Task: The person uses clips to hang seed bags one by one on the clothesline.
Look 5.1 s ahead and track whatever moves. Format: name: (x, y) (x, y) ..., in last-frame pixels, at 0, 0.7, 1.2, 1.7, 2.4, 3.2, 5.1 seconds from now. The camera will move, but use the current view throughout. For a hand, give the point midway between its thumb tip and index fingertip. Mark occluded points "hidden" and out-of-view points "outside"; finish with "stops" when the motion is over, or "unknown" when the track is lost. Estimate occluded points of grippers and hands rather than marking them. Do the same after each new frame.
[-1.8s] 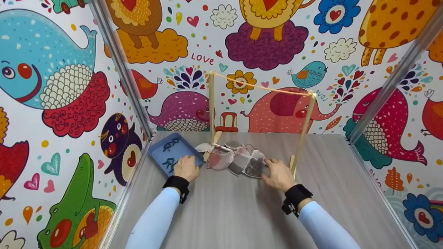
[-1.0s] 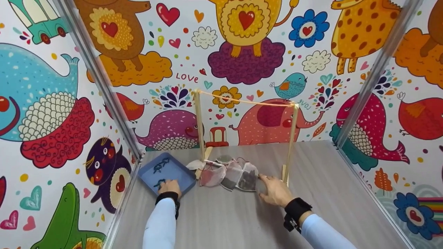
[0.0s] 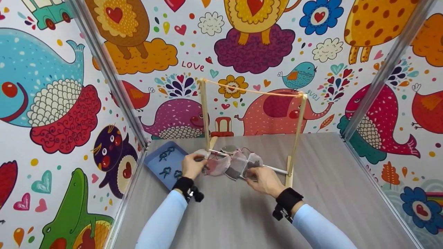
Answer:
white mesh seed bag: (201, 153) (201, 153) (207, 155) (208, 152) (218, 110) (218, 104) (215, 105)
dark green clip: (200, 158) (238, 174) (251, 180) (249, 179) (238, 104) (221, 90) (221, 95)
left hand: (206, 162) (231, 167) (204, 158) (204, 154) (215, 105) (214, 90) (183, 180)
right hand: (246, 181) (245, 187) (259, 192) (256, 188) (250, 115) (231, 93) (257, 174)

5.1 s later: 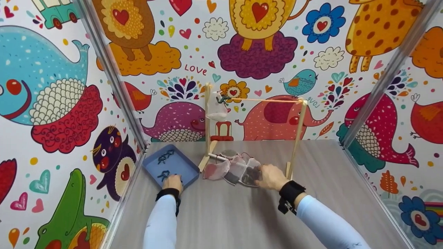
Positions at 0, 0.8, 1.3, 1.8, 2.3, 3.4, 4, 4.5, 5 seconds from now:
pink mesh seed bag: (216, 169) (216, 169) (216, 169) (221, 167) (225, 164) (224, 152) (233, 112) (230, 111) (232, 115)
dark green clip: (179, 178) (198, 169) (210, 163) (237, 167) (250, 171) (254, 162) (249, 104) (244, 106) (238, 105)
left hand: (182, 184) (179, 180) (210, 165) (234, 165) (225, 165) (217, 157) (227, 118) (225, 113) (226, 112)
right hand: (256, 179) (254, 185) (241, 180) (242, 171) (258, 179) (262, 170) (260, 114) (252, 112) (245, 111)

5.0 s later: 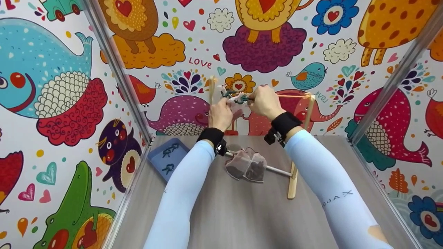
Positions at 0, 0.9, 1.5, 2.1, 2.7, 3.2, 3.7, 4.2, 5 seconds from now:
dark green clip: (168, 169) (168, 169) (168, 169) hidden hidden hidden hidden hidden (249, 159)
left hand: (230, 107) (232, 106) (227, 114) (183, 141) (176, 171) (181, 174) (180, 177) (183, 171) (244, 155)
right hand: (249, 105) (253, 105) (251, 110) (266, 144) (271, 168) (272, 175) (269, 177) (264, 177) (249, 166)

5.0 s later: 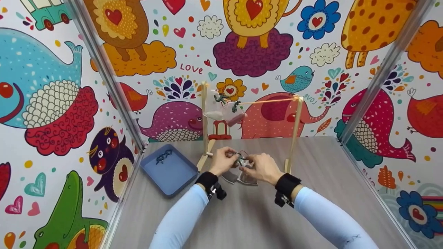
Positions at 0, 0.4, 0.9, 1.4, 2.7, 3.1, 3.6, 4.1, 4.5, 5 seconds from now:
dark gray mesh seed bag: (231, 175) (231, 175) (234, 171) (232, 175) (240, 127) (241, 125) (241, 125) (243, 121) stops
dark green clip: (243, 162) (248, 159) (256, 163) (255, 165) (255, 113) (255, 111) (252, 113) stops
left hand: (237, 158) (232, 158) (227, 173) (228, 179) (233, 130) (235, 128) (238, 126) (220, 134) (185, 168) (182, 188)
right hand: (243, 169) (254, 169) (264, 173) (264, 175) (267, 118) (267, 114) (260, 120) (257, 128) (264, 149) (269, 163)

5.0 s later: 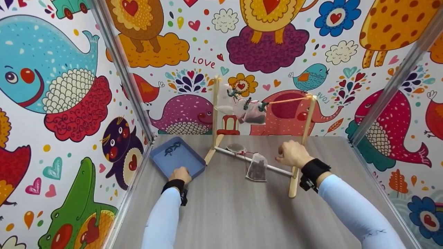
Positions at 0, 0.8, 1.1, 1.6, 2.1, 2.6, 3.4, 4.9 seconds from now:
blue plastic tray: (177, 160) (183, 176) stops
dark green clip: (170, 151) (170, 151) (170, 151) (177, 161) hidden hidden (250, 143) (268, 140)
left hand: (189, 180) (197, 192) (182, 174) (182, 178) (182, 183) (200, 170) (251, 145) (244, 167)
right hand: (277, 160) (274, 166) (274, 169) (273, 174) (270, 175) (266, 173) (252, 154) (274, 149)

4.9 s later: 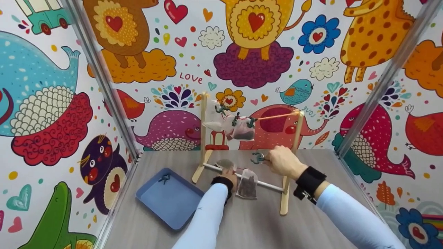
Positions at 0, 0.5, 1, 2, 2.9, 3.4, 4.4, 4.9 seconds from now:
gray-green mesh seed bag: (226, 165) (232, 167) (239, 166) (262, 144) stops
dark green clip: (258, 158) (261, 152) (267, 114) (266, 131) stops
left hand: (234, 184) (227, 166) (239, 161) (260, 129) (189, 137) (167, 185) (168, 193) (173, 198)
right hand: (264, 166) (267, 156) (278, 125) (274, 131) (272, 148) (266, 170) (258, 197) (261, 200)

